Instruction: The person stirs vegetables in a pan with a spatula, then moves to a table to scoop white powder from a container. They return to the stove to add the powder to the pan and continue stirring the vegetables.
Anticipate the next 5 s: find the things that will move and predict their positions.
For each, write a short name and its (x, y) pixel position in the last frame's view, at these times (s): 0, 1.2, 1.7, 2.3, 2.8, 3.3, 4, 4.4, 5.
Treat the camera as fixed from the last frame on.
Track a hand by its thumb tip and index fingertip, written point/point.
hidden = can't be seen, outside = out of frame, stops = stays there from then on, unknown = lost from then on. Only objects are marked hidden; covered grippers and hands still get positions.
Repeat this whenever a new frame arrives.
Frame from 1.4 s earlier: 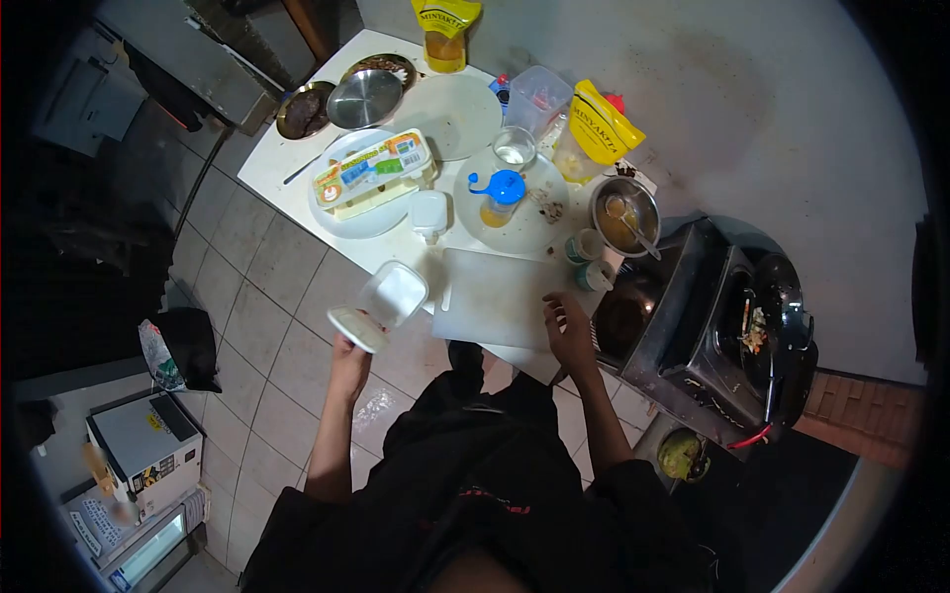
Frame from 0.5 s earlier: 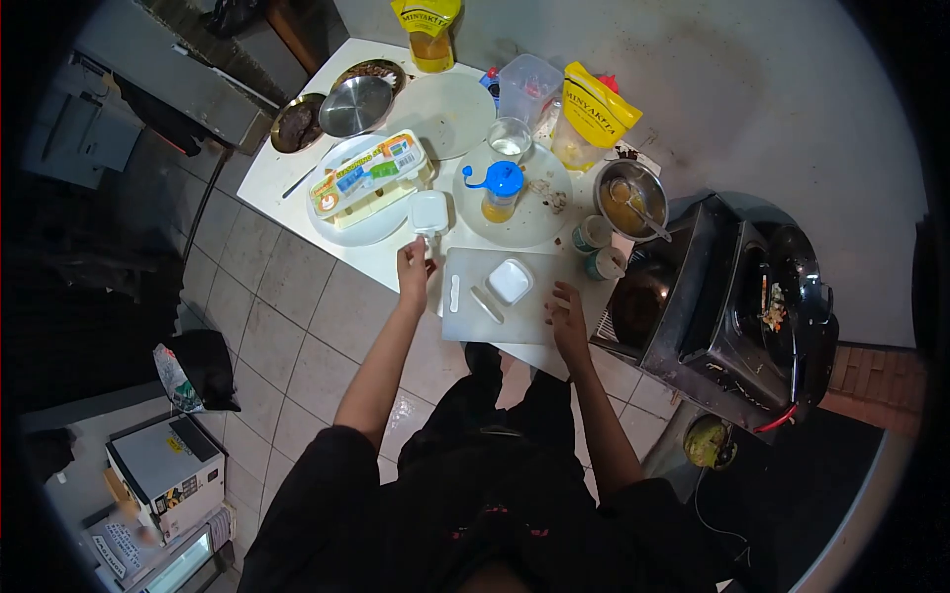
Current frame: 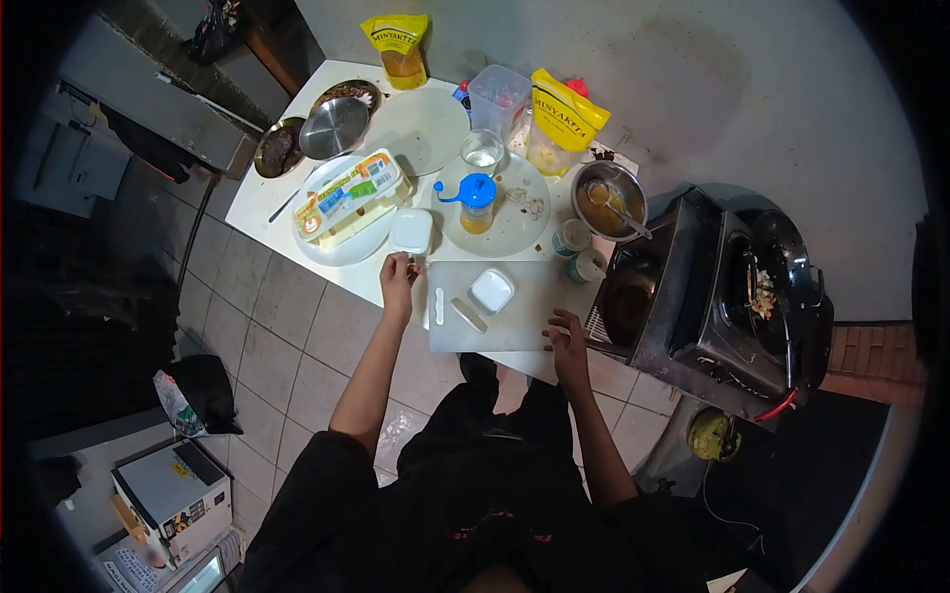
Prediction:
flip-lid container of white powder: (490, 292) (490, 292) (490, 292) (490, 292) (490, 292) (484, 293) (527, 345) (686, 376) (785, 371)
flip-lid container of beige seasoning: (411, 233) (445, 277) (396, 270) (410, 258) stops
small white plastic spoon: hidden (449, 269) (511, 289) (496, 289) (498, 284) (496, 291) (540, 323) (657, 344) (768, 354)
left hand: (402, 248)/(409, 255) (427, 305)/(427, 293) (385, 293)/(386, 281) (395, 274)/(399, 278) (422, 306)/(392, 291) (500, 313)/(461, 275) (524, 358)/(499, 306) (629, 375)/(619, 314) (721, 376)/(724, 331)
right hand: (551, 326)/(555, 309) (481, 268)/(473, 254) (530, 297)/(534, 292) (504, 287)/(508, 286) (503, 287)/(510, 282) (506, 290)/(511, 287) (553, 328)/(563, 320) (668, 352)/(677, 346) (768, 353)/(770, 350)

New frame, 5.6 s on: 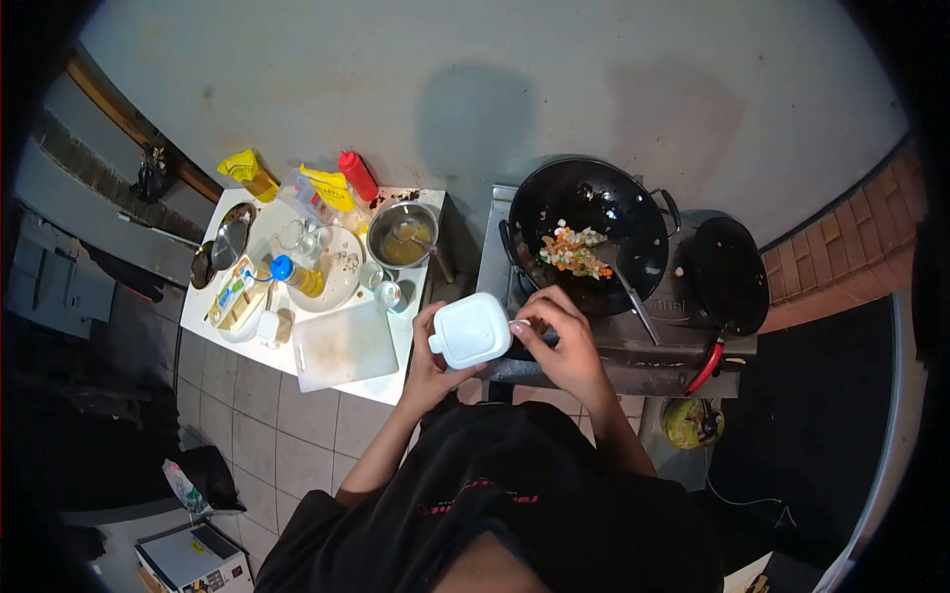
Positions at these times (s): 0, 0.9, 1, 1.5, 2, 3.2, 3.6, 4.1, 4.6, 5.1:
flip-lid container of white powder: (472, 331) (476, 325) (471, 323) (477, 312) (475, 322) (513, 316) stops
small white plastic spoon: (520, 322) (488, 311) (480, 310) (485, 300) (482, 311) hidden (522, 283) (537, 300) (548, 304) (540, 303)
slotted spatula with gray handle: (628, 289) (628, 289) (628, 289) (623, 259) (626, 232) (639, 229) stops
left hand: (484, 366)/(443, 303) (484, 361)/(453, 318) (484, 361)/(458, 325) (486, 344)/(471, 316) (484, 352)/(463, 325) (525, 343)/(496, 287) (517, 337)/(479, 289) (514, 336)/(485, 292) (519, 339)/(490, 296) (517, 341)/(481, 295)
right hand: (519, 323)/(525, 315) (535, 335)/(525, 299) (613, 302)/(626, 263) (647, 301)/(652, 281) (665, 247)/(674, 244) (548, 311)/(534, 288) (543, 291)/(543, 283) (538, 300)/(543, 296) (548, 298)/(553, 300) (564, 293)/(569, 302)

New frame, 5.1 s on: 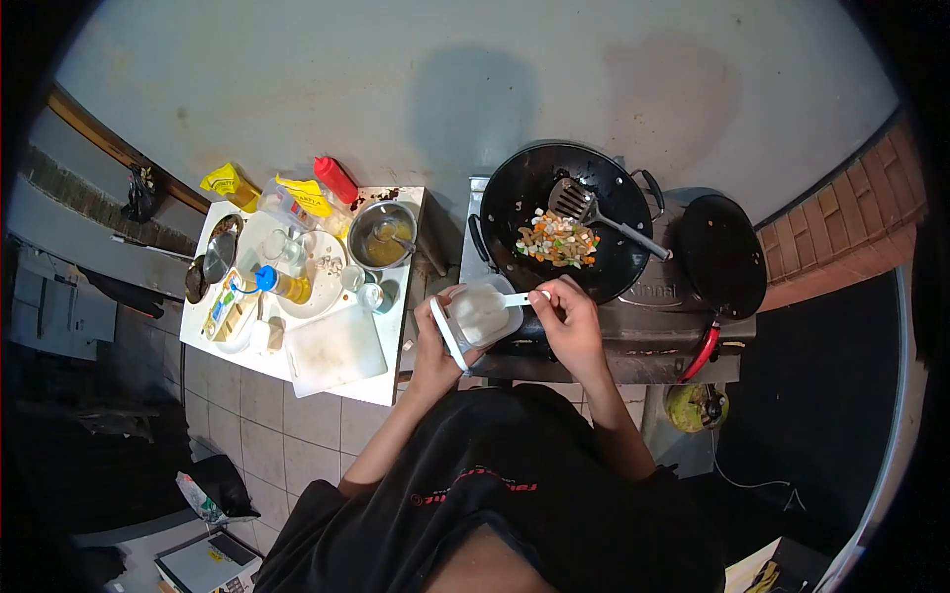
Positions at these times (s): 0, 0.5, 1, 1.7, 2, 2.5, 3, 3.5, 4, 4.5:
small white plastic spoon: (508, 301) (509, 304) (520, 294) (607, 210) (611, 221) (520, 307) (525, 290) (620, 236) (522, 301) (520, 306)
right hand: (532, 289)/(539, 298) (534, 294)/(540, 300) (545, 285)/(542, 295) (624, 209)/(619, 219) (624, 220)/(629, 220) (517, 304)/(526, 301) (550, 281)/(544, 288) (632, 232)/(638, 233) (522, 299)/(531, 297) (513, 303)/(520, 303)

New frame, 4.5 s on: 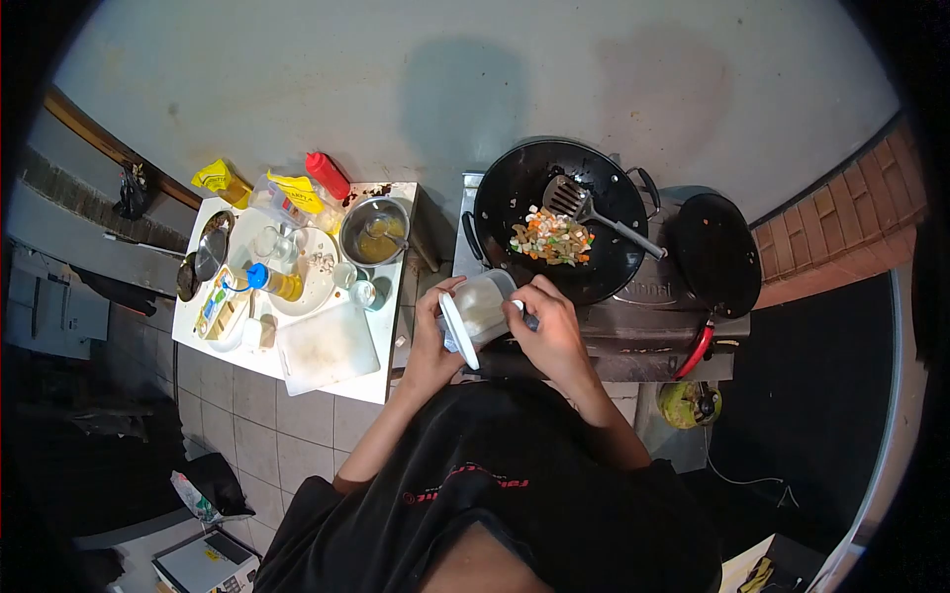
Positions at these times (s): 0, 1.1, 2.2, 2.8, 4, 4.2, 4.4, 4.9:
flip-lid container of white powder: (481, 308) (469, 314) (479, 319) (463, 320) (461, 320) (454, 320) (452, 319) (392, 343)
small white plastic spoon: (515, 305) (609, 221) (504, 310) (563, 225) (576, 200) (592, 196) (515, 258) (406, 340)
left hand: (482, 338)/(449, 291) (480, 342)/(435, 294) (487, 345)/(449, 298) (475, 351)/(426, 308) (471, 352)/(422, 310) (465, 351)/(415, 311) (464, 349)/(413, 308) (415, 370)/(355, 325)
right hand: (508, 303)/(515, 302) (619, 217)/(626, 217) (518, 302)/(522, 302) (590, 220)/(589, 224) (589, 192)/(597, 193) (611, 196)/(618, 198) (545, 257)/(550, 252) (434, 307)/(425, 290)

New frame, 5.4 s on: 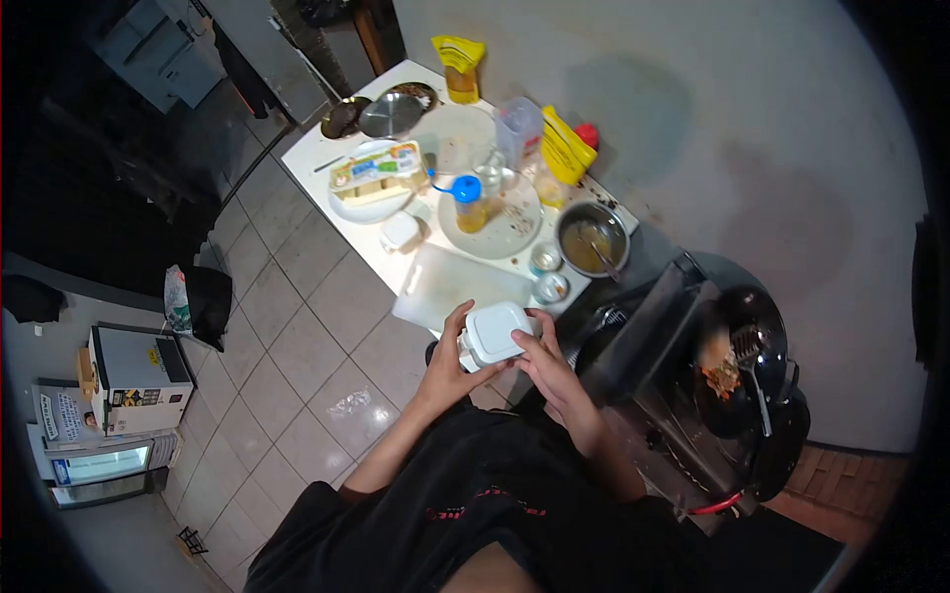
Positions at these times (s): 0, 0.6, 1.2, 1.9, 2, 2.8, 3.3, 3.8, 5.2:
flip-lid container of white powder: (496, 334) (329, 212) (340, 201) (347, 199) (346, 203) (360, 195) stops
flip-lid container of beige seasoning: (402, 231) (402, 231) (402, 231) (403, 233) (403, 235) (418, 227) (480, 271) (528, 285) (590, 281)
small white plastic spoon: hidden hidden hidden hidden hidden hidden (484, 243) (527, 270) (604, 289)
left hand: (499, 364)/(470, 301) (348, 222)/(319, 210) (358, 207)/(329, 203) (369, 199)/(337, 202) (366, 204)/(341, 205) (380, 226)/(393, 233) (456, 269)/(470, 261) (499, 294)/(508, 291) (553, 297)/(563, 289)
right hand: (518, 329)/(525, 308) (373, 247)/(384, 231) (411, 263)/(420, 255) (390, 253)/(397, 215) (390, 252)/(400, 215) (415, 241)/(433, 207) (497, 248)/(499, 243) (545, 279)/(548, 263) (630, 308)/(631, 293)

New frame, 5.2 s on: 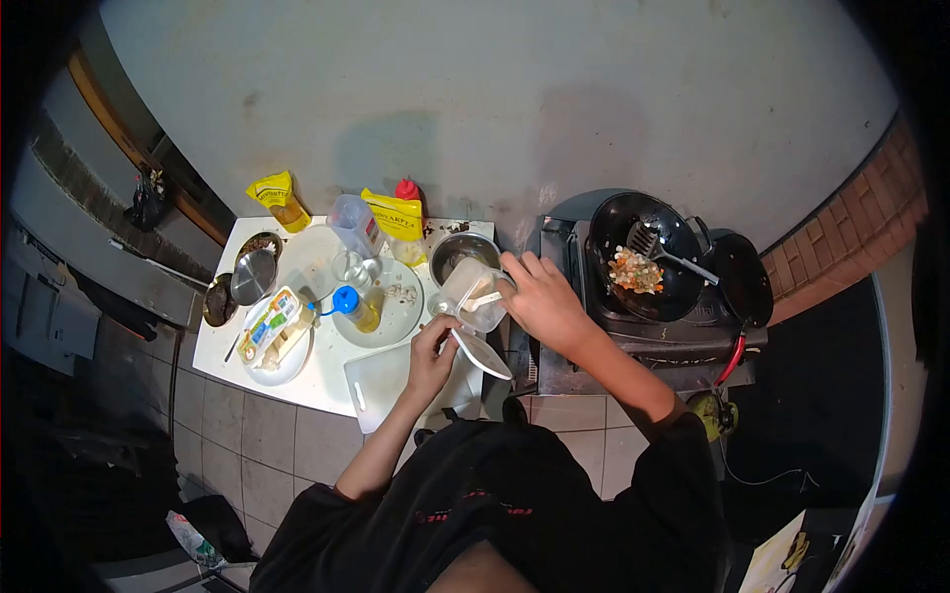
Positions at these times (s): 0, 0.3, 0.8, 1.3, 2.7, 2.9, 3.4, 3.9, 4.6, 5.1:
flip-lid container of beige seasoning: (477, 299) (479, 295) (519, 286) (576, 278) (617, 267) (615, 267) (614, 267) (615, 268) (609, 273) (622, 259)
small white plastic spoon: (484, 299) (482, 295) (525, 296) (591, 278) (633, 270) (630, 272) (632, 268) (628, 270) (673, 251) (655, 256)
left hand: (457, 332)/(459, 322) (463, 331)/(462, 321) (503, 323)/(503, 316) (557, 313)/(558, 305) (602, 291)/(601, 292) (601, 292)/(600, 293) (602, 292)/(599, 293) (602, 293)/(600, 293) (597, 298)/(592, 299) (614, 284)/(606, 283)
right hand: (512, 298)/(505, 286) (516, 300)/(508, 285) (536, 299)/(532, 290) (606, 286)/(601, 273) (652, 274)/(650, 268) (646, 276)/(643, 272) (650, 272)/(647, 267) (645, 272)/(644, 267) (683, 250)/(683, 247) (676, 259)/(672, 255)

